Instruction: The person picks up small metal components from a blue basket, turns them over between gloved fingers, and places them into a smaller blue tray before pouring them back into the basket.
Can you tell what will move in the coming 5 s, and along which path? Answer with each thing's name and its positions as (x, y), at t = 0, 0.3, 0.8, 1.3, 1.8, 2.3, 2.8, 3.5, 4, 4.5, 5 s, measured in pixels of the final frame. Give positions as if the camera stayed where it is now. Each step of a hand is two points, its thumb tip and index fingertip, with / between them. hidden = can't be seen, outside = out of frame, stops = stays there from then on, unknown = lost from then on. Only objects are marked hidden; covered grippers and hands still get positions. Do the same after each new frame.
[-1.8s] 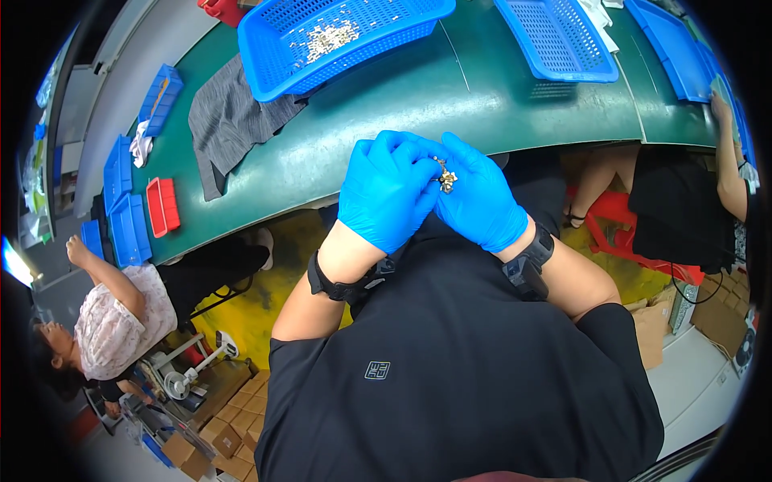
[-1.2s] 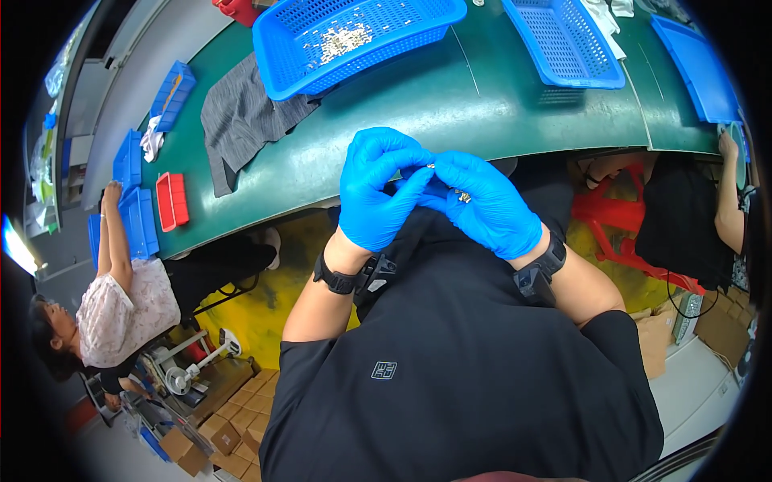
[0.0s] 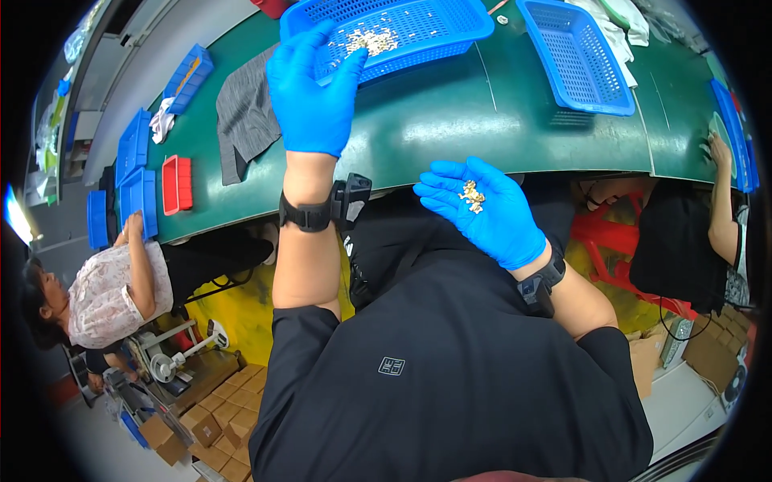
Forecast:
left hand: (357, 52)/(345, 41) (458, 178)/(461, 165) (463, 188)/(461, 177) (460, 183)/(462, 173) (447, 177)/(450, 166) (443, 180)/(448, 170) (424, 170)/(421, 161) (357, 62)/(346, 47) (464, 185)/(470, 172) (469, 195)/(475, 180) (445, 174)/(448, 165)
right hand: (476, 159)/(437, 168) (483, 152)/(438, 154) (469, 162)/(433, 165) (470, 160)/(437, 161) (473, 162)/(445, 164) (469, 169)/(440, 172) (482, 154)/(438, 166) (482, 154)/(434, 165) (489, 152)/(457, 158) (488, 160)/(450, 163) (478, 159)/(445, 162)

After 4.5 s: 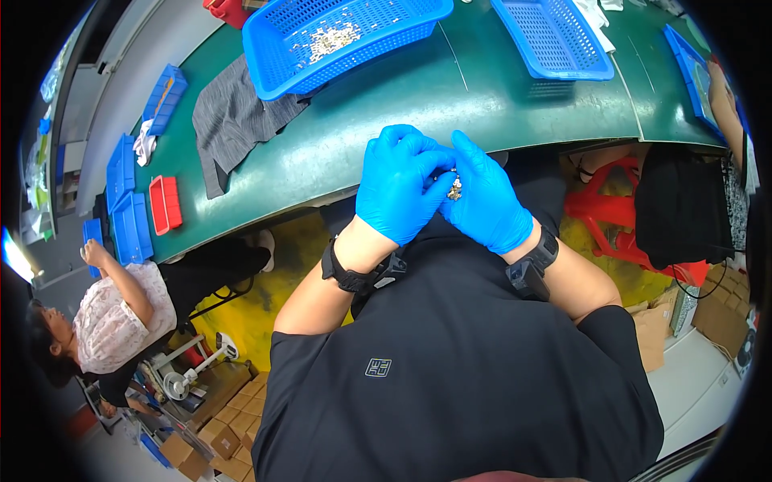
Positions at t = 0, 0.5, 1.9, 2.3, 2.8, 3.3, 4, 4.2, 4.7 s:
small metal component: hidden hidden hidden hidden hidden hidden (419, 163) (409, 160) (390, 128)
left hand: (447, 178)/(450, 163) (416, 160)/(416, 150) (320, 55)/(309, 48) (444, 181)/(452, 164) (440, 191)/(446, 177) (431, 181)/(434, 168) (416, 167)/(417, 155) (407, 164)/(403, 152) (396, 137)/(388, 124)

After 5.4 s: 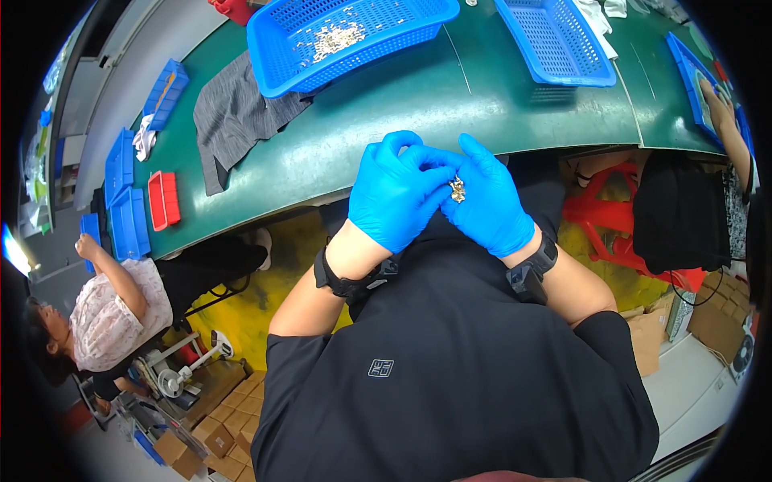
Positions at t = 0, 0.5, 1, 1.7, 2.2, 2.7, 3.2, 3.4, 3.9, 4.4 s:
small metal component: hidden hidden hidden (432, 166) (403, 165) (364, 113) hidden hidden hidden hidden
left hand: (443, 189)/(448, 174) (441, 192)/(441, 180) (441, 194)/(442, 179) (431, 173)/(429, 160) (409, 172)/(399, 162) (378, 128)/(365, 114) (248, 91)/(241, 89) (258, 117)/(252, 114) (375, 155)/(375, 141) (430, 182)/(432, 171)
right hand: (469, 138)/(418, 151) (471, 140)/(423, 157) (467, 142)/(420, 156) (459, 146)/(421, 154) (456, 147)/(418, 160) (457, 148)/(420, 161) (467, 146)/(428, 156) (454, 148)/(414, 161) (452, 136)/(403, 151) (459, 146)/(406, 164)

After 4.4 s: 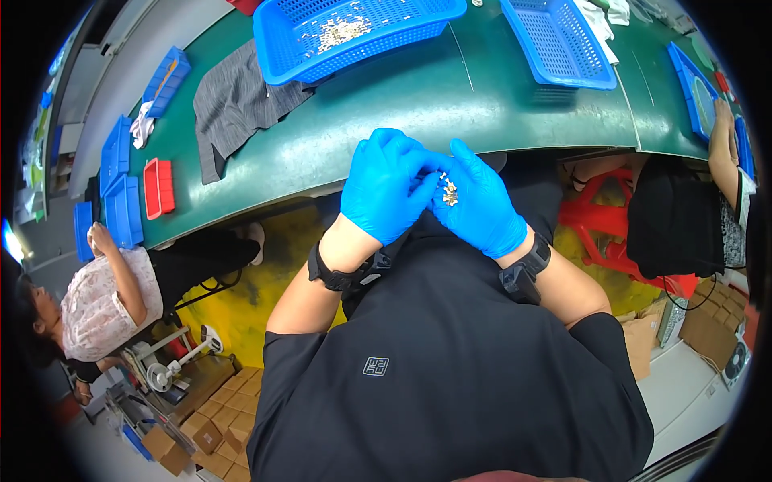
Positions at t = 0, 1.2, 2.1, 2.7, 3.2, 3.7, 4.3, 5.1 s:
handful of small metal components: (449, 190) (456, 188) (462, 182) stops
small metal component: hidden hidden hidden hidden hidden (420, 165) (413, 142) hidden
left hand: (430, 176)/(433, 165) (409, 162)/(413, 157) (436, 166)/(441, 151) (449, 192)/(456, 179) (447, 186)/(451, 173) (421, 169)/(420, 159) (403, 137)/(404, 129) (449, 178)/(457, 167)
right hand: (461, 141)/(408, 156) (467, 132)/(413, 141) (487, 127)/(423, 130) (481, 134)/(421, 138) (473, 139)/(422, 145) (461, 146)/(422, 155) (461, 144)/(420, 155) (476, 130)/(419, 136)

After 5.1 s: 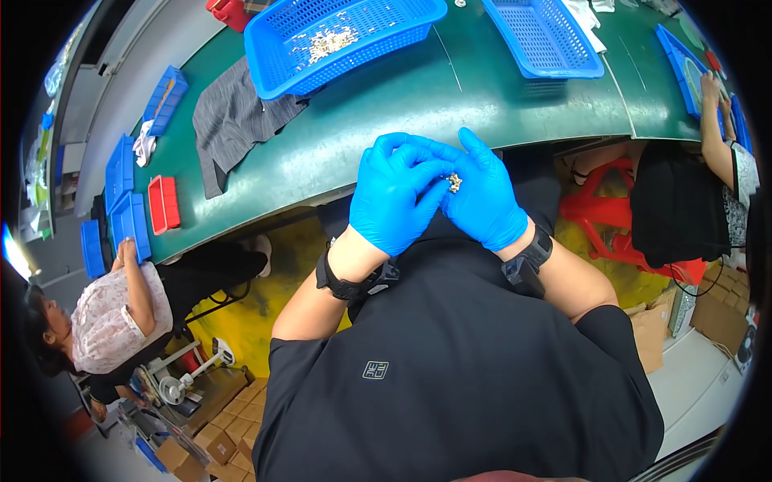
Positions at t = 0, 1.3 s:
left hand: (442, 179)/(448, 167) (423, 172)/(427, 157)
right hand: (466, 130)/(410, 140) (446, 160)/(421, 162)

